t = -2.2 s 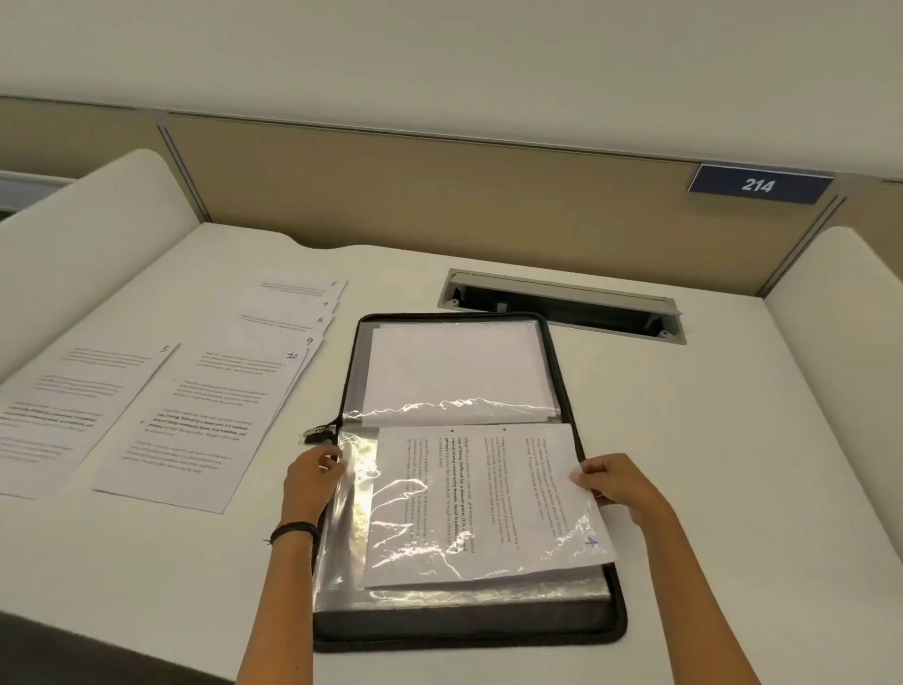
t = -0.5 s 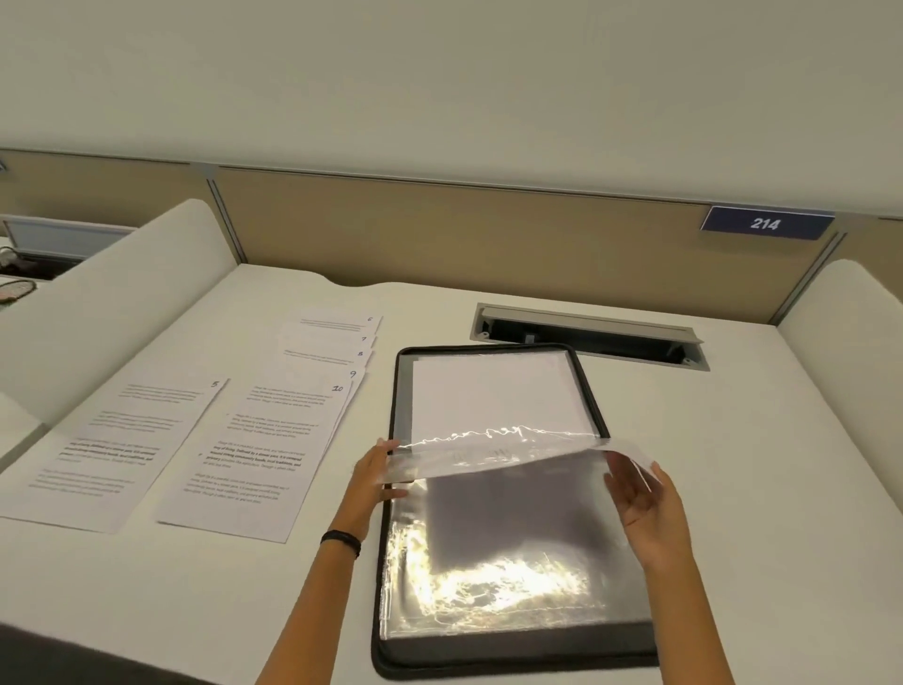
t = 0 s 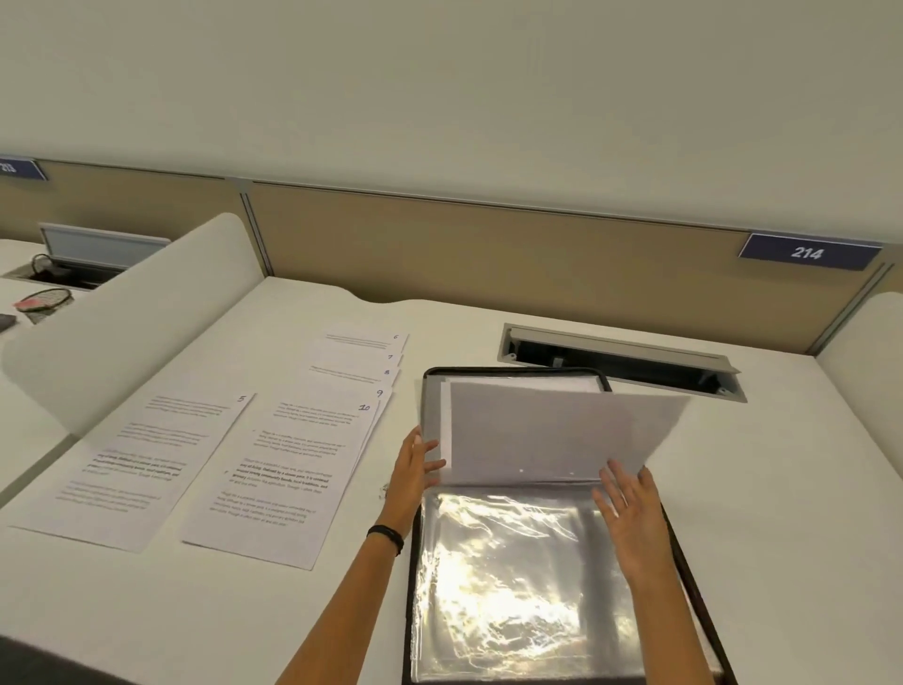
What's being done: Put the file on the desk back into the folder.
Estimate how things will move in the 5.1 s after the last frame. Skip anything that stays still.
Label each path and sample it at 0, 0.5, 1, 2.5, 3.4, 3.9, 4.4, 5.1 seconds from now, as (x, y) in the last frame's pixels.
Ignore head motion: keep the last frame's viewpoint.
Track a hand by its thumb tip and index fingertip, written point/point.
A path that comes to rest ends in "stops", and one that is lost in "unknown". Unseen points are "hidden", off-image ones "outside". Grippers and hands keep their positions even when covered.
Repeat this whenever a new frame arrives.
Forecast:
printed sheet numbered 4: (550, 434) (526, 423) stops
printed sheet numbered 5: (144, 463) (144, 463) (144, 463) (198, 407) (397, 392) (502, 436) (574, 505) (703, 574)
left hand: (421, 440)/(420, 427) (384, 441)/(388, 428) (274, 451)/(279, 430) (230, 402)/(228, 365) (407, 421)/(429, 382) (536, 471)/(563, 433) (639, 541)/(660, 531) (601, 527)/(615, 508)
right hand: (626, 465)/(633, 457) (503, 484)/(516, 453) (431, 491)/(433, 466) (435, 476)/(432, 459) (493, 490)/(487, 467) (548, 507)/(539, 492) (666, 527)/(632, 523) (788, 604)/(778, 586)

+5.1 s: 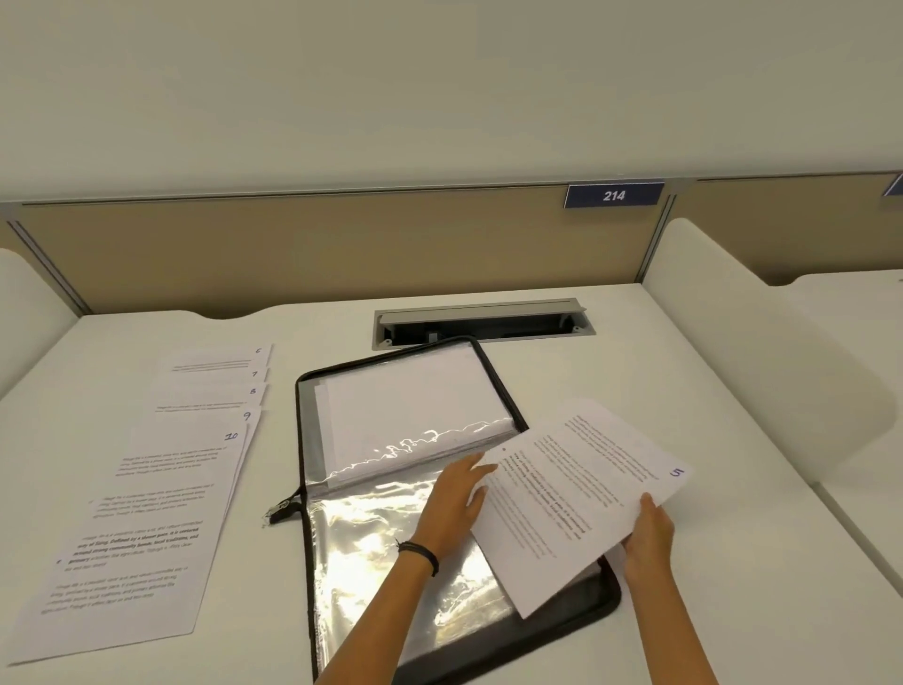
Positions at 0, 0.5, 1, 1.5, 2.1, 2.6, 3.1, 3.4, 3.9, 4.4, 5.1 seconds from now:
printed sheet numbered 5: (571, 494) (596, 491) (649, 463) (685, 410) (656, 417) (643, 424) (630, 461) (633, 479) (635, 483) stops
left hand: (486, 482)/(495, 461) (512, 503)/(503, 456) (537, 483)/(514, 446) (544, 479)/(524, 463) (532, 478)/(531, 470) (530, 470)/(533, 474) (528, 459)/(530, 460) (534, 476)/(536, 480) (534, 478)/(536, 477) (526, 468)/(532, 469) (529, 467)/(532, 470)
right hand: (638, 495)/(632, 483) (627, 511)/(628, 502) (674, 508)/(680, 526) (682, 474)/(678, 476) (629, 476)/(629, 470) (616, 479)/(618, 474) (628, 501)/(629, 500) (618, 526)/(618, 505) (626, 542)/(640, 580) (562, 548)/(550, 513) (584, 545)/(568, 494)

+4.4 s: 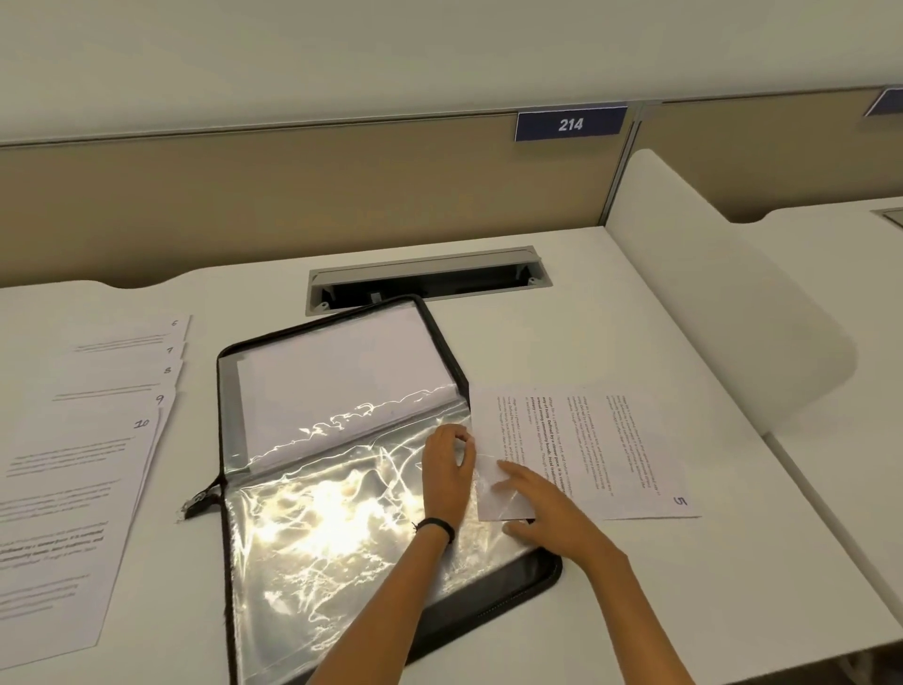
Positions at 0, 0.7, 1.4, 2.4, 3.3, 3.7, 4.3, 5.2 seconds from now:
left hand: (466, 440)/(472, 441) (468, 439)/(470, 443) (469, 437)/(472, 437) (477, 442)/(475, 446) (476, 433)/(476, 432) (468, 417)/(472, 422) (465, 421)/(476, 423) (462, 441)/(468, 425)
right hand: (502, 523)/(490, 487) (526, 517)/(511, 465) (514, 463)/(503, 433) (514, 462)/(493, 458) (495, 393)/(489, 395) (481, 405)/(483, 400) (476, 389)/(472, 384) (619, 419)/(630, 399)

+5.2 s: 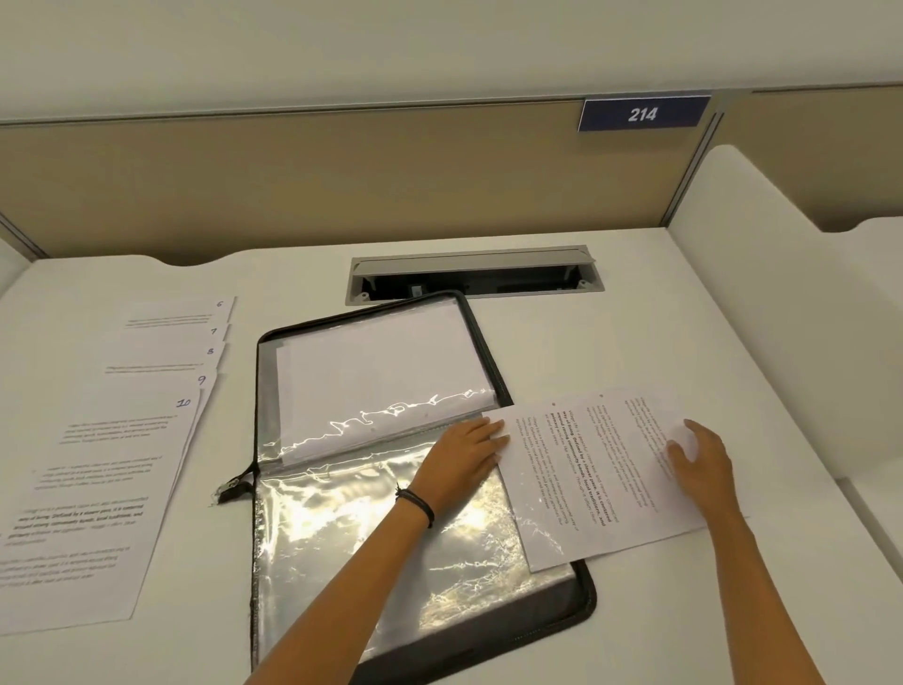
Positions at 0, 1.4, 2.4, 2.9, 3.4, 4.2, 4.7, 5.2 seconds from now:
printed sheet numbered 5: (600, 477) (479, 480) (422, 499) (423, 486) (406, 458) (398, 371) (385, 372) (385, 372)
black zip folder with clear sleeves: (398, 463) (398, 463) (398, 463) (408, 465) (406, 463) (419, 458) (433, 438) (433, 438)
left hand: (498, 454)/(505, 436) (262, 499)/(270, 480) (254, 506)/(260, 512) (273, 497)/(295, 491) (189, 451)/(273, 439) (224, 421)/(268, 410) (219, 421)/(218, 396) (210, 406)/(194, 373)
right hand: (672, 446)/(685, 424) (565, 448)/(558, 437) (500, 478)/(502, 467) (528, 449)/(520, 444) (525, 439)/(519, 436) (536, 414)/(512, 406) (405, 396)/(390, 394) (289, 386)/(278, 382)

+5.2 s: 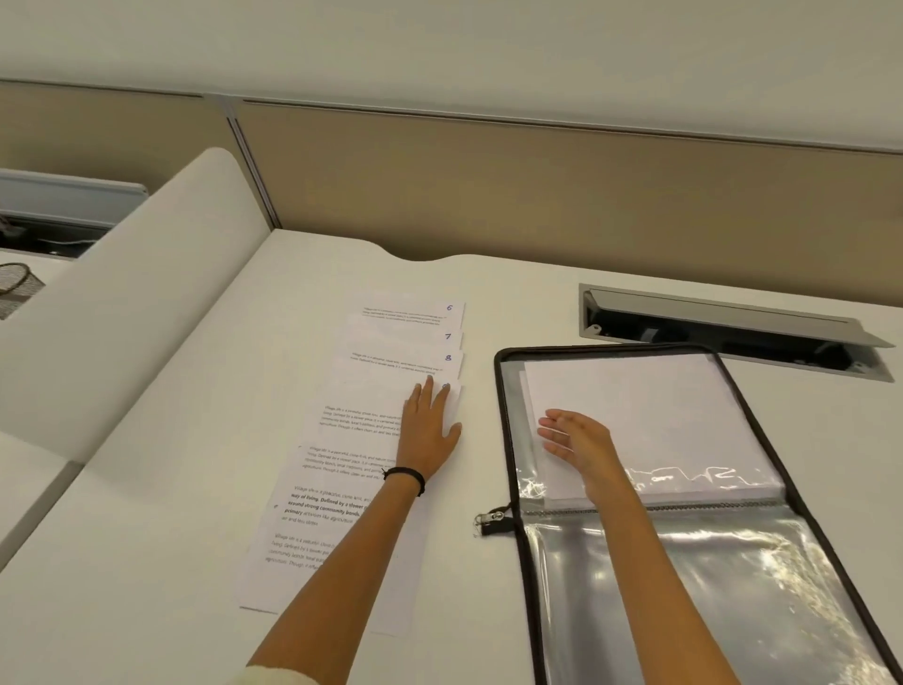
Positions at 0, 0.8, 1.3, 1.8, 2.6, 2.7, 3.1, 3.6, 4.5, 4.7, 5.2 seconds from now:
printed sheet numbered 6: (406, 314) (406, 314) (406, 314) (402, 316) (434, 331) (442, 329) (468, 340) (519, 320) (593, 396) (607, 418) (653, 433)
left hand: (456, 418)/(441, 381) (441, 359)/(429, 337) (432, 371)/(428, 346) (425, 377)/(419, 351) (410, 371)/(408, 352) (411, 372)/(409, 352) (414, 369)/(410, 349) (442, 386)/(429, 356) (504, 462)/(501, 437) (512, 472)/(506, 446) (548, 483)/(544, 452)
right hand: (559, 424)/(546, 416) (474, 339)/(476, 343) (464, 349)/(453, 339) (434, 353)/(431, 344) (463, 347)/(455, 339) (470, 344)/(462, 336) (504, 322)/(497, 313) (551, 330)/(556, 313) (654, 444)/(655, 430) (677, 464)/(715, 439) (796, 507)/(799, 497)

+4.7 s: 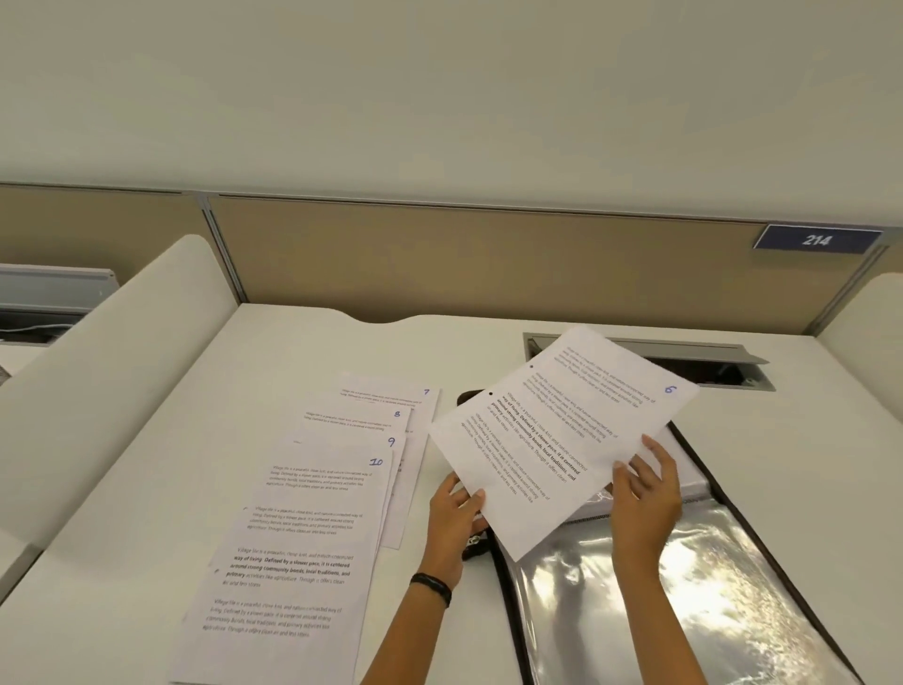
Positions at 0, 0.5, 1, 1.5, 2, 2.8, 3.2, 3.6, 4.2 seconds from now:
printed sheet numbered 6: (559, 435) (602, 445) (682, 487) (808, 506) outside outside outside outside outside
left hand: (485, 492)/(477, 469) (516, 495)/(510, 468) (577, 519)/(573, 493) (655, 553)/(671, 549) (749, 587)/(746, 545) (800, 601)/(736, 546) (804, 599)/(750, 547) (813, 596)/(757, 545) (782, 565)/(752, 531)
right hand: (616, 461)/(640, 437) (707, 481)/(709, 475) (773, 530)/(773, 523) (884, 561)/(886, 569) outside outside outside outside outside

